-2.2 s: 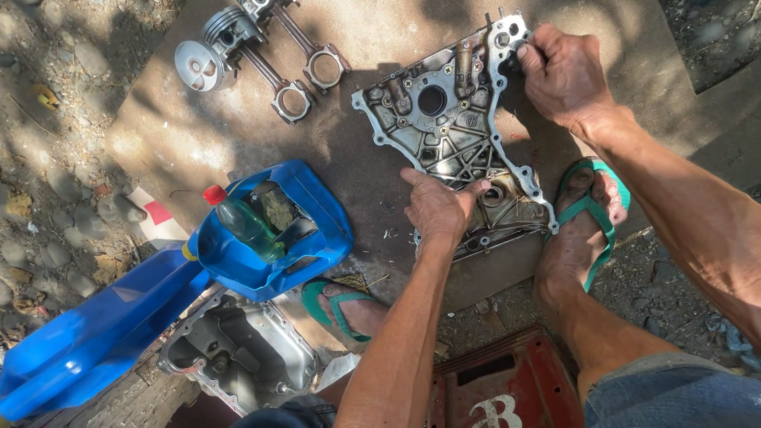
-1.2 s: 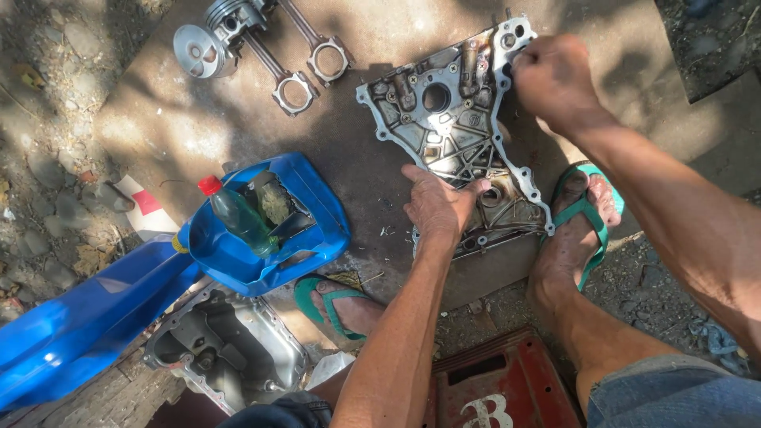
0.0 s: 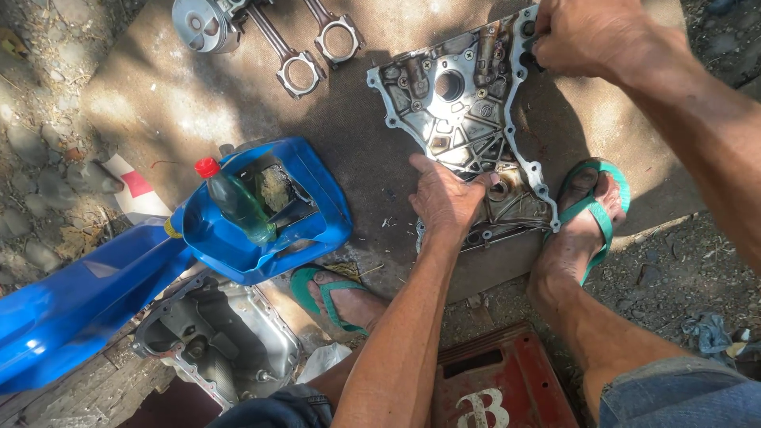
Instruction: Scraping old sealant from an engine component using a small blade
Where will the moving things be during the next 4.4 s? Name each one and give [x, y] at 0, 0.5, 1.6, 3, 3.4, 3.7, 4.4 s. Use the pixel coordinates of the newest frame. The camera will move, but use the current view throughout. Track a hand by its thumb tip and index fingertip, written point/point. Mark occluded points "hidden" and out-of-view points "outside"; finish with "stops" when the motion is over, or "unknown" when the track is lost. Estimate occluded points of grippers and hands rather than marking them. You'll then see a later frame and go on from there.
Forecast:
small scraper blade: [531, 36] [529, 27] [525, 41] [541, 36] [545, 42] [548, 46] [545, 37]
right hand: [557, 46]/[544, 42] [576, 52]/[550, 52] [548, 44]/[540, 52] [548, 35]/[543, 48] [569, 33]/[570, 75] [560, 51]/[555, 55] [557, 39]/[549, 50]

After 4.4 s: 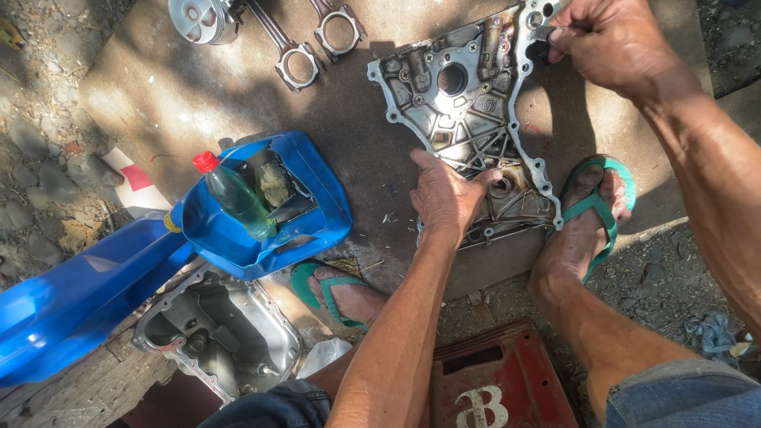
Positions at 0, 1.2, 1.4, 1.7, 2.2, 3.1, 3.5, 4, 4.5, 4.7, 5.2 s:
small scraper blade: [545, 33] [531, 69] [525, 69] [588, 20] [533, 78] [497, 116] [505, 124] [514, 132] [501, 118] [514, 154] [503, 138]
left hand: [498, 169]/[441, 163] [496, 168]/[439, 160] [495, 167]/[437, 160] [496, 168]/[439, 161] [495, 166]/[436, 159] [451, 92]/[418, 19] [454, 86]/[421, 21] [447, 86]/[423, 24] [457, 93]/[423, 22] [464, 91]/[420, 24] [457, 91]/[417, 27]
right hand: [557, 35]/[549, 47] [534, 46]/[528, 54] [533, 45]/[532, 40] [594, 27]/[589, 29] [544, 84]/[538, 85] [511, 109]/[502, 110] [521, 125]/[522, 129] [525, 134]/[526, 140] [511, 123]/[525, 128] [523, 149]/[540, 157] [516, 141]/[512, 132]

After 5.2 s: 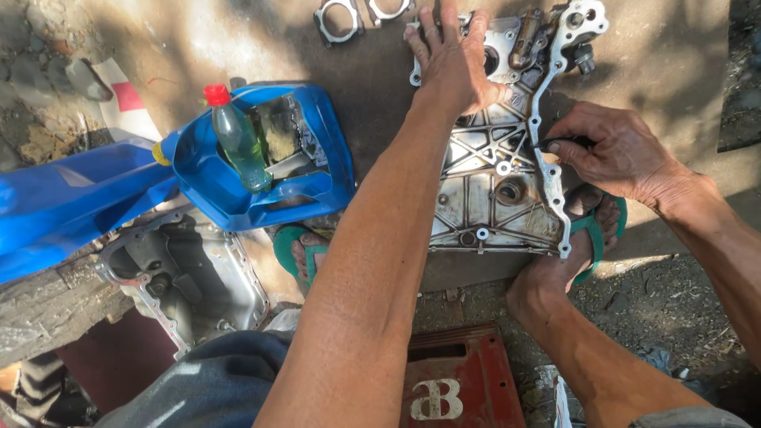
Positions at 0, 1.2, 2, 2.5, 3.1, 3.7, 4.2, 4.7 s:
small scraper blade: [543, 145] [533, 138] [530, 129] [545, 171] [548, 171] [552, 171] [550, 194] [545, 183]
left hand: [502, 90]/[483, 14] [492, 90]/[476, 10] [497, 94]/[475, 8] [486, 93]/[473, 12] [498, 93]/[470, 11] [501, 96]/[469, 17] [495, 99]/[475, 18] [490, 96]/[475, 18]
right hand: [555, 150]/[553, 141] [553, 142]/[536, 136] [543, 129]/[535, 131] [561, 177]/[547, 167] [564, 177]/[560, 183] [561, 178]/[560, 187] [563, 196]/[549, 191] [562, 186]/[548, 183]

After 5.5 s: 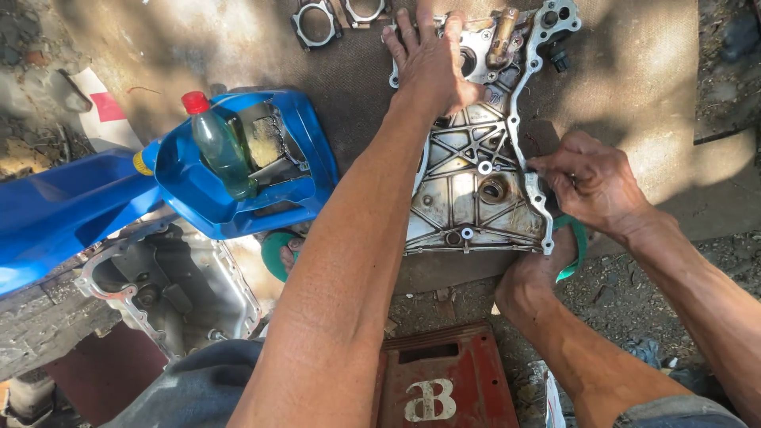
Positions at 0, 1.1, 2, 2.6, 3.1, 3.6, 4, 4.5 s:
silver metal engine timing cover: [480, 128] [478, 130] [484, 132] [485, 133] [511, 192] [511, 192] [511, 192] [470, 234]
small scraper blade: [535, 171] [540, 201] [543, 204] [610, 243] [679, 120] [717, 217] outside outside
left hand: [478, 97]/[457, 16] [483, 96]/[459, 17] [481, 95]/[461, 16] [490, 97]/[466, 15] [475, 145]/[468, 91] [476, 333]/[441, 183] [455, 208]/[458, 199] [427, 208]/[411, 191]
right hand: [555, 174]/[534, 172] [551, 200]/[541, 201] [557, 202]/[538, 200] [628, 249]/[606, 240] [702, 128]/[694, 99] unknown

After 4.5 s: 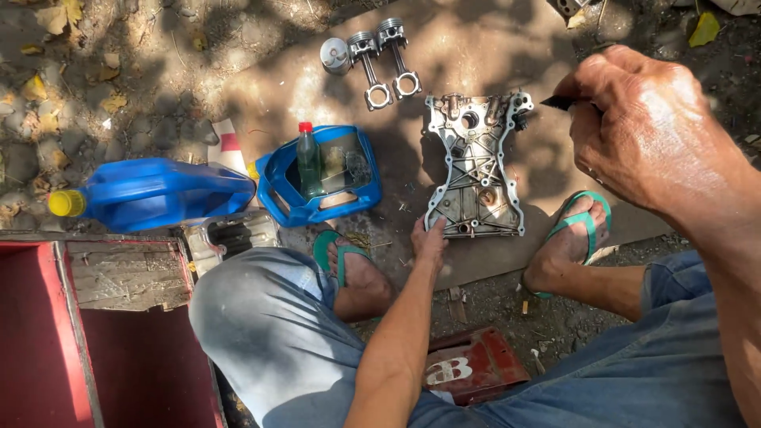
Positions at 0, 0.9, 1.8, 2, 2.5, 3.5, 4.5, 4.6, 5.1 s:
silver metal engine timing cover: [477, 163] [427, 149] [433, 146] [444, 128] [459, 109] [480, 133] [495, 127] [494, 126] [501, 124]
small scraper blade: [556, 103] [523, 136] [504, 140] [517, 133] [490, 158] [586, 127] [563, 144] [568, 141] [572, 136]
left hand: [443, 220]/[430, 215] [376, 160]/[391, 171] [429, 191]/[428, 144] [439, 190]/[437, 144] [452, 179]/[446, 142] [489, 183]/[463, 168] [486, 180]/[474, 171] stops
right hand: [595, 113]/[567, 97] [518, 139]/[510, 92] [494, 164]/[488, 112] [527, 134]/[529, 151] [497, 156]/[498, 167] [588, 144]/[585, 129] [568, 150]/[572, 168] [575, 149]/[575, 164] [578, 143]/[580, 160]

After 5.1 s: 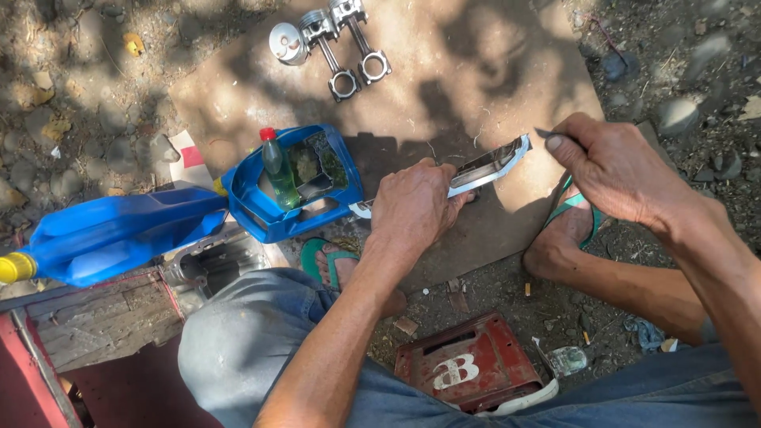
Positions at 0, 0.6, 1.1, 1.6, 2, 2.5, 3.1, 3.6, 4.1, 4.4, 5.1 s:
silver metal engine timing cover: [464, 175] [463, 175] [429, 138] [470, 146] [489, 144] [473, 167] [424, 192] [429, 181] stops
small scraper blade: [545, 133] [572, 123] hidden hidden hidden hidden [496, 178] [474, 238] [440, 239] [438, 243] [429, 253]
left hand: [460, 196]/[447, 188] [471, 195]/[452, 186] [350, 170]/[368, 166] [351, 188]/[365, 188] [318, 170]/[362, 165] [335, 175]/[367, 167] [375, 170]/[386, 180] [373, 163]/[369, 169] [379, 166]/[370, 169] [382, 164]/[371, 167] [389, 159]/[380, 162]
right hand: [553, 142]/[556, 157] [575, 128]/[583, 149] [641, 66]/[625, 85] [585, 90]/[573, 93] [644, 59]/[628, 84] [618, 59]/[604, 76] [506, 188]/[501, 195] [482, 249]/[474, 243] [449, 248]/[444, 250] [444, 251]/[442, 255] [435, 248]/[433, 251]

